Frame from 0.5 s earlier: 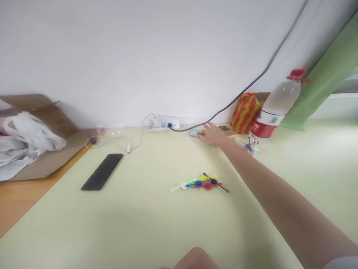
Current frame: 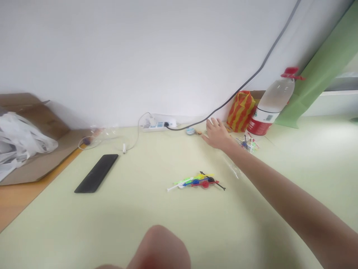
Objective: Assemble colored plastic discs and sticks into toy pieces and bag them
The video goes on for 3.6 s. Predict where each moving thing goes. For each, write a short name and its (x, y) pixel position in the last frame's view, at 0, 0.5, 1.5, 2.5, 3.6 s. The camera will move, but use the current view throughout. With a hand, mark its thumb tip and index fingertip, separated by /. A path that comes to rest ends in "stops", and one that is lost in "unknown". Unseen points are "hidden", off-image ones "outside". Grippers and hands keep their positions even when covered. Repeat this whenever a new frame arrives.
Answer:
clear plastic bag: hidden (226, 157) (191, 148) (190, 157) (190, 155)
right hand: (201, 135)/(204, 125) (233, 159)/(231, 155) (210, 139)/(214, 142) (194, 151)/(197, 155) (205, 147)/(198, 138)

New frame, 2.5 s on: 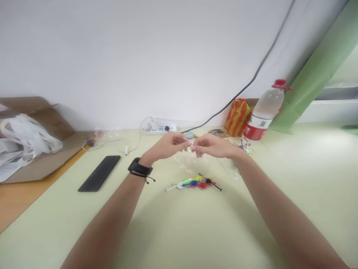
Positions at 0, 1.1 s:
left hand: (193, 145)/(190, 149) (182, 145)/(180, 150)
right hand: (193, 152)/(196, 156) (203, 149)/(197, 141)

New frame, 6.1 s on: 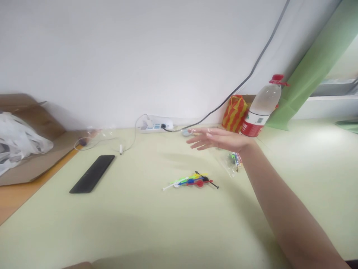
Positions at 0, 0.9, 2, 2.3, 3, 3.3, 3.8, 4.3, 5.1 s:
clear plastic bag: (200, 143) (199, 144) (199, 144) (194, 144) (176, 146) (177, 145) (179, 150) (180, 151) (176, 149)
yellow disc-and-stick toy: (195, 176) (195, 176) (195, 176) (195, 176) (195, 176) (194, 171) (204, 126) (191, 144) (172, 155)
right hand: (205, 135)/(190, 132) (205, 130)/(186, 130) (204, 116)/(183, 135) (197, 120)/(186, 139) (207, 178)/(207, 174) (205, 170)/(205, 170) (214, 126)/(211, 125) (202, 140)/(197, 141) (199, 174)/(199, 173)

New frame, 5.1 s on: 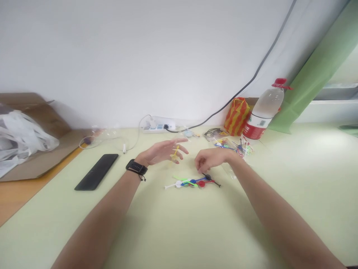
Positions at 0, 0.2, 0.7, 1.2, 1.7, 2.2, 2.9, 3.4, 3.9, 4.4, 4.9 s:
black disc-and-stick toy: (208, 177) (208, 162) (206, 130) (191, 149) (183, 156) (179, 152) (177, 151) (177, 150) (178, 154) (180, 158) (182, 156)
white and green disc-and-stick toys: (181, 183) (181, 183) (181, 183) (181, 183) (181, 183) (181, 183) (181, 183) (179, 185) (185, 160) (206, 123) (192, 136)
left hand: (176, 141)/(189, 141) (175, 140)/(188, 142) (178, 144)/(192, 146) (181, 144)/(196, 146) (180, 145)/(195, 145) (175, 141)/(188, 142) (174, 139)/(187, 140) (173, 138)/(186, 140) unknown
right hand: (201, 174)/(201, 174) (206, 155)/(206, 156) (221, 128)/(219, 126) (201, 141)/(198, 142) (197, 132)/(196, 143) (200, 189)/(202, 181) (176, 187)/(184, 181) (173, 188)/(177, 185) (182, 158)/(187, 156) (212, 113)/(216, 120) (195, 124)/(201, 132)

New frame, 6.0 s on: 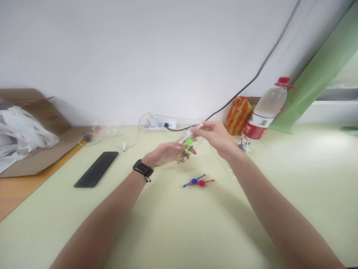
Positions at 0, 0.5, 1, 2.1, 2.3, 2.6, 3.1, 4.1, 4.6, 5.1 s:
clear plastic bag: (183, 149) (184, 150) (183, 150) (187, 145) (180, 141) (182, 144) (188, 149) stops
yellow disc-and-stick toy: (180, 158) (181, 158) (180, 159) (181, 148) (175, 140) (180, 145) (190, 150) (187, 155) hidden hidden
black disc-and-stick toy: (184, 154) (185, 153) hidden hidden (172, 141) (182, 145) (190, 149) (192, 153) stops
white and green disc-and-stick toys: (189, 138) (185, 138) (184, 149) (186, 155) (179, 141) hidden hidden hidden hidden hidden
blue and red disc-and-stick toys: (198, 182) (198, 182) (198, 182) (198, 182) (198, 182) (197, 181) (195, 173) (194, 134) (195, 131) (190, 141)
left hand: (182, 149)/(194, 142) (180, 147)/(196, 140) (180, 149)/(195, 142) (188, 150)/(190, 152) (186, 146)/(183, 143) (191, 153)/(188, 145) (193, 157)/(193, 148) (197, 158)/(196, 154) (197, 157)/(197, 153) (197, 157)/(194, 156)
right hand: (189, 129)/(193, 135) (191, 127)/(193, 133) (187, 134)/(189, 142) (204, 131)/(206, 128) (205, 145)/(205, 144) (200, 190)/(196, 179) (198, 175)/(194, 173) (195, 135)/(197, 136) (197, 131)/(198, 135) (191, 137)/(192, 142)

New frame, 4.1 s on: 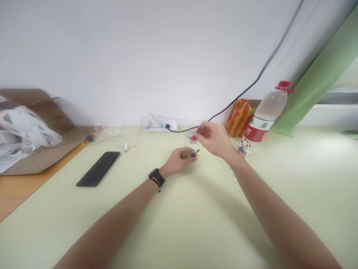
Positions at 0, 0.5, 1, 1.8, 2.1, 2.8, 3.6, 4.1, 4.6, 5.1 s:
clear plastic bag: (191, 151) (190, 150) (190, 150) (190, 150) (191, 150) (190, 151) (189, 151) (189, 152) (193, 151) (191, 187)
yellow disc-and-stick toy: (188, 155) hidden hidden hidden hidden hidden hidden hidden hidden (186, 200)
black disc-and-stick toy: (193, 154) (193, 154) (192, 154) hidden hidden hidden hidden hidden hidden (190, 189)
blue and red disc-and-stick toys: (196, 134) (196, 132) (191, 142) (192, 149) (192, 152) (190, 152) (189, 152) (189, 153) (190, 154) (187, 187)
left hand: (198, 159)/(197, 155) (198, 158)/(197, 154) (198, 158)/(195, 157) (198, 158)/(195, 156) (198, 158)/(198, 154) (197, 158)/(198, 155) (197, 158)/(197, 155) (197, 158)/(197, 154) (197, 160)/(198, 157) (194, 178)/(196, 175)
right hand: (196, 136)/(199, 137) (198, 132)/(199, 136) (192, 138)/(193, 143) (201, 139)/(197, 140) (199, 142)/(198, 146) (199, 151)/(198, 154) (194, 153)/(196, 157) (196, 152)/(198, 155) (201, 142)/(199, 139) (197, 174)/(199, 180)

